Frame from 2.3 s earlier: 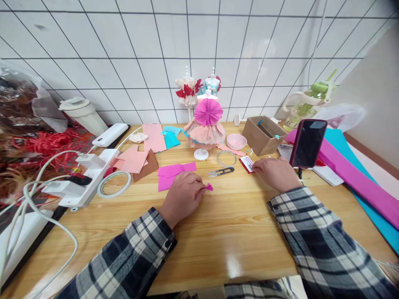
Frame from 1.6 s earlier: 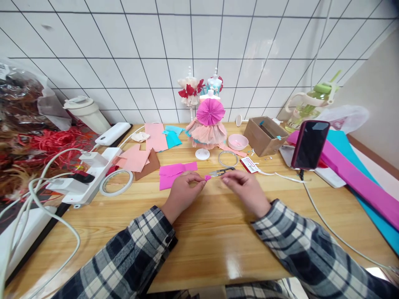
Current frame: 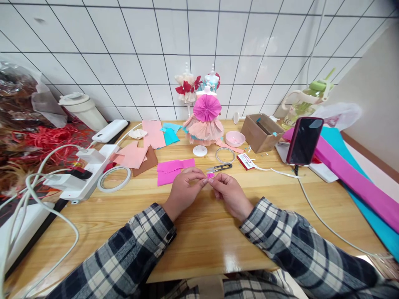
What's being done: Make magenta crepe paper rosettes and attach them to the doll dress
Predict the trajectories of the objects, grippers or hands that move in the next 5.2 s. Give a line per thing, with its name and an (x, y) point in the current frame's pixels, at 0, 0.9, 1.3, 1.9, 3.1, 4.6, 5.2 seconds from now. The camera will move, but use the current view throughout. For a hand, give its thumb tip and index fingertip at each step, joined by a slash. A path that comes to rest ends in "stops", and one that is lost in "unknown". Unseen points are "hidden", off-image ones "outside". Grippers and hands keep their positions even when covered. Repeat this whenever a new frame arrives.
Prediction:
small magenta crepe paper rosette: (210, 176) (212, 198) (211, 193) (207, 174) (208, 193) (215, 180) (212, 180)
left hand: (207, 179)/(209, 182) (206, 194)/(213, 198) (206, 194)/(207, 195) (203, 178)/(204, 180) (206, 194)/(205, 196) (211, 184)/(212, 189) (210, 186)/(209, 189)
right hand: (208, 179)/(215, 185) (213, 188)/(211, 191) (213, 189)/(212, 191) (210, 183)/(209, 183) (212, 193)/(213, 194) (211, 184)/(213, 181) (214, 189)/(210, 167)

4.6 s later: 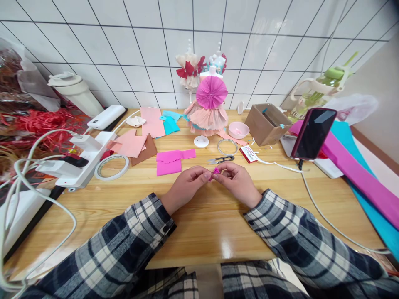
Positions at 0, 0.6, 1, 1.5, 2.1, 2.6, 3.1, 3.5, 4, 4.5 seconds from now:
small magenta crepe paper rosette: (216, 172) (212, 172) (213, 178) (211, 175) (208, 177) (212, 169) (215, 180) (215, 181) (213, 180) (208, 173)
left hand: (211, 176)/(212, 182) (210, 178)/(210, 181) (211, 181)/(210, 185) (207, 178)/(208, 184) (208, 174)/(208, 178) (209, 171)/(208, 165) (212, 180)/(206, 159) (209, 184)/(208, 158) (207, 184)/(208, 158) (210, 173)/(211, 168)
right hand: (212, 176)/(214, 173) (215, 181)/(212, 159) (216, 183)/(210, 176) (214, 175)/(212, 173) (211, 176)/(212, 178) (212, 174)/(213, 175) (210, 190)/(204, 173) (217, 178)/(210, 168) (216, 176)/(211, 169) (212, 174)/(213, 172)

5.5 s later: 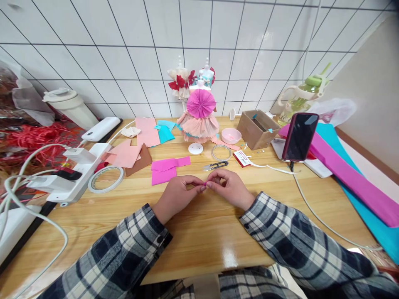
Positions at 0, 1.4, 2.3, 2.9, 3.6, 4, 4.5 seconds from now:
small magenta crepe paper rosette: (204, 188) (196, 181) (200, 183) (201, 183) (194, 174) (192, 172) (191, 171)
black thread snips: (216, 165) (202, 180) (204, 180) (205, 181) (216, 180) stops
left hand: (204, 187)/(204, 187) (200, 180)/(199, 180) (202, 182)/(202, 184) (202, 184)/(202, 185) (196, 174)/(192, 167) (198, 174)/(192, 165) (198, 176)/(192, 165)
right hand: (208, 181)/(208, 180) (205, 182)/(206, 184) (204, 183)/(208, 185) (203, 184)/(209, 187) (217, 150)/(215, 150) (211, 141)/(214, 141) (214, 144)/(216, 142)

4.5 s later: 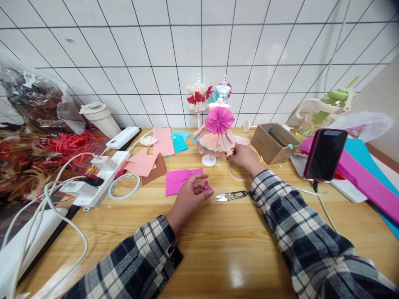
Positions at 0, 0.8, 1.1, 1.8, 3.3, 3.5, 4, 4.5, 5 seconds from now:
small magenta crepe paper rosette: (206, 184) (208, 187) (205, 186) (207, 189) (216, 205) (214, 204) stops
black thread snips: (232, 196) (232, 196) (232, 196) (236, 181) (245, 181) stops
left hand: (214, 191)/(207, 178) (215, 193)/(210, 182) (212, 190)/(209, 181) (214, 193)/(204, 181) (214, 205)/(211, 205) (213, 200)/(213, 201) (214, 200)/(214, 204) (217, 199)/(214, 198) (216, 198)/(212, 197)
right hand: (229, 156)/(230, 154) (277, 132)/(276, 129) (290, 135)/(284, 131) (237, 178)/(234, 176) (221, 207)/(221, 205) (220, 205)/(219, 204) (216, 200)/(215, 197) (216, 196)/(216, 196) (216, 196)/(215, 197)

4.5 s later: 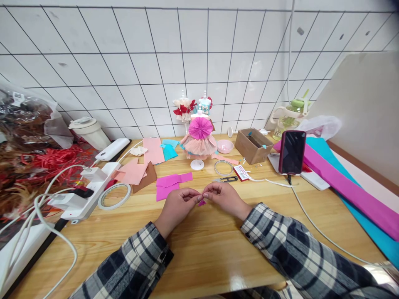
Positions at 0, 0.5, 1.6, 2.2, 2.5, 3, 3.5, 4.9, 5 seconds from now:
left hand: (203, 197)/(202, 198) (203, 196)/(200, 197) (204, 196)/(201, 195) (201, 192)/(198, 193) (204, 197)/(198, 189) (203, 197)/(198, 188) (205, 197)/(202, 196) stops

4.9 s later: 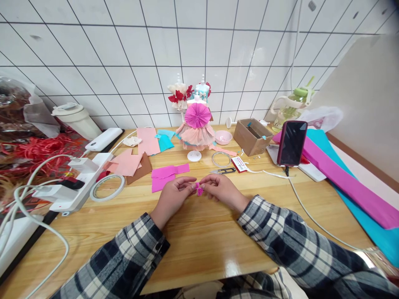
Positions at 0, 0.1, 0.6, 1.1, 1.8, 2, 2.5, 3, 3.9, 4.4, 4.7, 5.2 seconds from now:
left hand: (199, 185)/(197, 183) (199, 186)/(197, 186) (198, 184)/(195, 186) (200, 186)/(196, 181) (199, 189)/(194, 177) (198, 193)/(196, 181) (196, 193)/(199, 189) (198, 194)/(200, 195) (198, 192)/(198, 193) (199, 192)/(200, 193) (199, 191)/(200, 193) (193, 185)/(195, 178)
right hand: (200, 186)/(200, 187) (199, 187)/(200, 187) (201, 186)/(202, 187) (200, 182)/(202, 185) (198, 188)/(199, 187) (200, 193)/(200, 190) (205, 189)/(204, 189) (207, 187)/(206, 189) (203, 192)/(201, 193) stops

